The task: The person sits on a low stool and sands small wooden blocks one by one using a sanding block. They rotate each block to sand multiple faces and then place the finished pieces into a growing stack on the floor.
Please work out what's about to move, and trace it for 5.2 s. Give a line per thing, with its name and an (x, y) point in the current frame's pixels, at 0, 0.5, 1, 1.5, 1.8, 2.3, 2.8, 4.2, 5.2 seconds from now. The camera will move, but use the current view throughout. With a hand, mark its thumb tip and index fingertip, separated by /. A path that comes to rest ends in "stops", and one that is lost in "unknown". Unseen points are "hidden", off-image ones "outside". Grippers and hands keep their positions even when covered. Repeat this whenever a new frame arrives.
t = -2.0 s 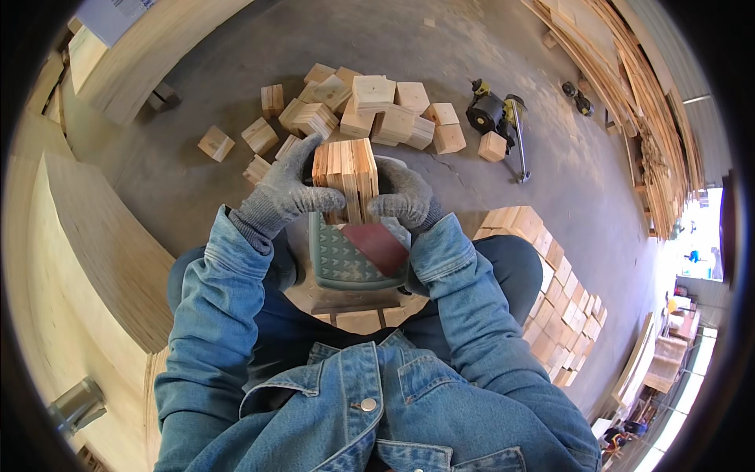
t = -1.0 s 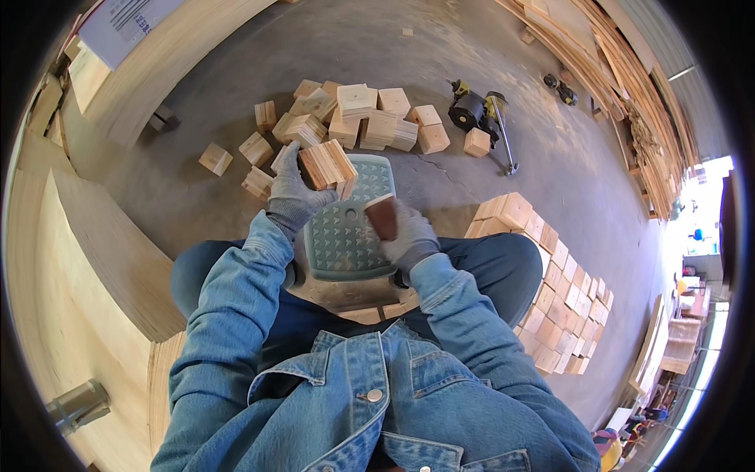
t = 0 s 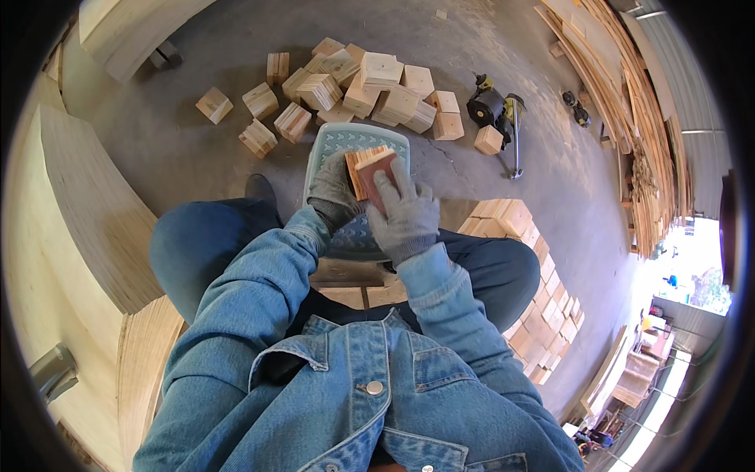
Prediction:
layered wooden block: (363, 168) (372, 162) (371, 163) (369, 163) (369, 185) (369, 173) (380, 173) (376, 175) (382, 165)
red sanding block: (381, 182) (377, 192) (358, 121) (371, 181) (365, 122) (388, 163) (400, 196) (399, 172) (382, 191)
left hand: (374, 186)/(362, 157) (372, 168)/(371, 154) (369, 167)/(367, 149) (375, 183)/(364, 156) stops
right hand: (375, 213)/(381, 175) (370, 226)/(377, 185) (351, 146)/(362, 112) (363, 211)/(370, 174) (356, 150)/(368, 115) (380, 192)/(389, 155) (391, 226)/(400, 191) (389, 203)/(399, 167) (377, 226)/(380, 188)

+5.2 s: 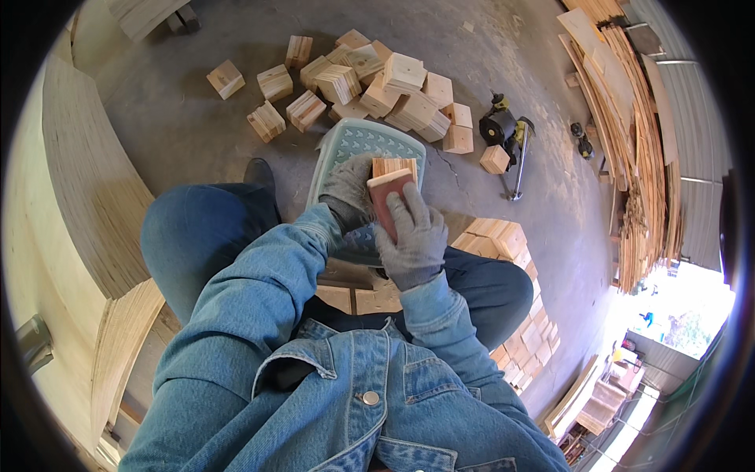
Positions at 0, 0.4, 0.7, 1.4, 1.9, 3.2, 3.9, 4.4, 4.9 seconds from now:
layered wooden block: (394, 171) (395, 182) (390, 184) (369, 184) (369, 179) (365, 188) (373, 191) stops
red sanding block: (393, 199) (424, 126) (419, 163) (427, 174) (420, 180) (424, 179) (415, 214) (404, 157) (407, 200)
left hand: (388, 194)/(383, 165) (399, 209)/(385, 160) (388, 209)/(385, 160) (341, 169)/(337, 135) (368, 215)/(358, 147) (331, 181)/(348, 133) (369, 218)/(349, 159) (377, 219)/(357, 160) (367, 209)/(353, 169)
right hand: (383, 234)/(393, 197) (412, 146)/(428, 118) (418, 188)/(427, 153) (426, 183)/(430, 157) (416, 191)/(419, 170) (423, 187)/(428, 164) (409, 222)/(422, 199) (395, 184)/(408, 155) (405, 202)/(416, 183)

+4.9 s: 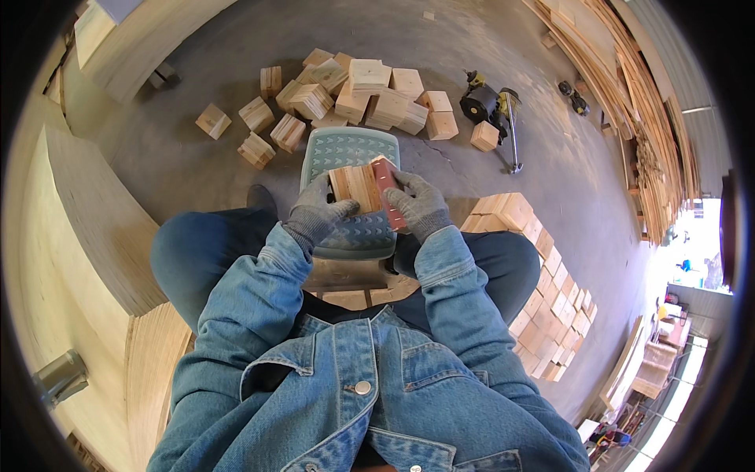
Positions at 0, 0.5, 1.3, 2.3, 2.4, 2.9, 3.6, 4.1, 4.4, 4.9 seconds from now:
red sanding block: (389, 191) (399, 200) (404, 190) (391, 193) (388, 186) (385, 172) (363, 152) (355, 162) (360, 163) (353, 145)
left hand: (352, 208)/(334, 174) (353, 212)/(338, 178) (368, 215)/(345, 165) (367, 209)/(345, 165) (367, 209)/(345, 164) stops
right hand: (386, 193)/(395, 174) (395, 203)/(405, 185) (394, 208)/(410, 179) (381, 217)/(386, 186) (379, 210)/(384, 180) (374, 195)/(384, 165) (355, 181)/(361, 151) (350, 190)/(355, 160) (353, 191)/(357, 161) (348, 174)/(353, 145)

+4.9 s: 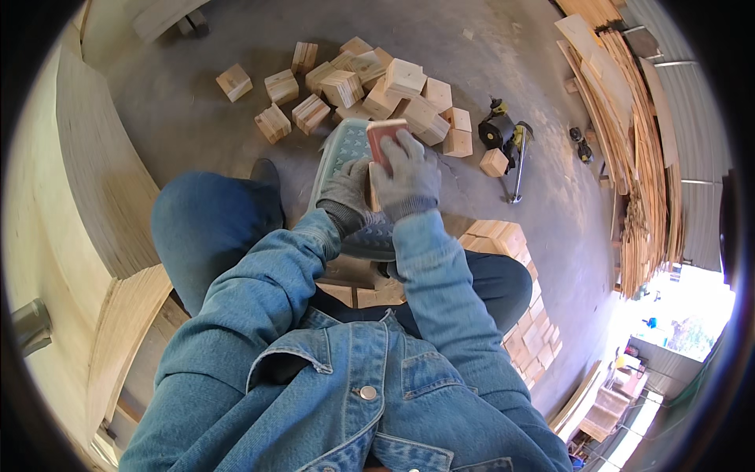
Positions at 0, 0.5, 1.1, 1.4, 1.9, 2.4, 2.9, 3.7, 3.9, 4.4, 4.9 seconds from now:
layered wooden block: (375, 194) (390, 180) (378, 184) (391, 177) (384, 187) (371, 177) (368, 175) (357, 186) stops
red sanding block: (388, 145) (391, 216) (399, 180) (387, 206) (412, 172) (407, 201) (419, 195) (400, 198) (404, 197) (399, 200) (395, 209)
left hand: (380, 204)/(369, 162) (379, 203)/(369, 162) (381, 204)/(369, 162) (379, 201)/(372, 164) (380, 209)/(373, 161) (343, 172)/(333, 137) (370, 210)/(358, 148) (349, 214)/(351, 158) stops
right hand: (376, 172)/(387, 145) (379, 247)/(385, 216) (385, 209)/(396, 176) (379, 236)/(384, 204) (399, 196)/(414, 168) (397, 230)/(412, 202) (408, 214)/(426, 193) (393, 213)/(407, 191) (398, 211)/(412, 188) (397, 211)/(409, 190) (399, 208)/(400, 193)

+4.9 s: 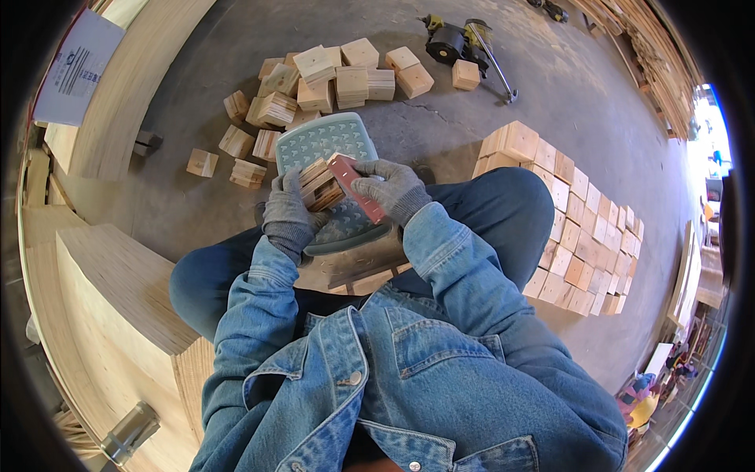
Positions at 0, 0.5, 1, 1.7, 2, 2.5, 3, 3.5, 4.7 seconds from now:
layered wooden block: (320, 185) (317, 185) (308, 160) (331, 178) (332, 177) (329, 170) stops
red sanding block: (355, 186) (358, 180) (364, 170) stops
left hand: (325, 214)/(296, 168) (324, 210)/(298, 159) (323, 188)/(279, 154) (341, 210)/(307, 169) (346, 207)/(306, 163) (335, 207)/(304, 164) (332, 200)/(322, 181) (310, 177)/(304, 174) (326, 204)/(315, 177)
right hand: (354, 185)/(356, 169) (356, 180)/(361, 162) (361, 172)/(369, 154) (366, 175)/(368, 159) (367, 177)/(370, 160) (364, 176)/(372, 156) stops

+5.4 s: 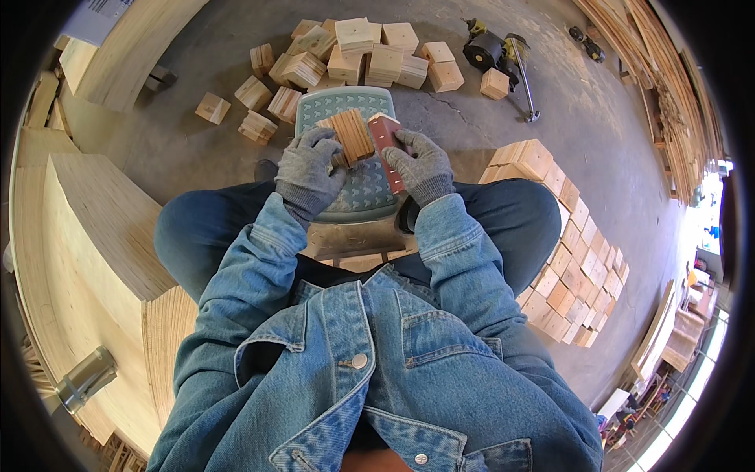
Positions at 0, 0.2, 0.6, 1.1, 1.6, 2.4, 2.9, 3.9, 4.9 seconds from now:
red sanding block: (388, 152) (388, 153) (387, 152) (387, 153) (386, 153) (387, 154) (389, 154) (372, 138) (371, 138)
left hand: (339, 171)/(335, 147) (338, 168)/(334, 146) (337, 171)/(333, 147) (337, 169)/(334, 154) (334, 173)/(334, 157) (331, 175)/(333, 161) (327, 170)/(329, 161) (334, 167)/(336, 148) (332, 169)/(335, 145)
right hand: (385, 154)/(398, 137) (384, 155)/(397, 137) (383, 155)/(397, 137) (383, 156)/(396, 138) (383, 156)/(397, 138) (383, 156)/(396, 139) (383, 155)/(398, 139) (368, 167)/(381, 135) (367, 168)/(381, 133)

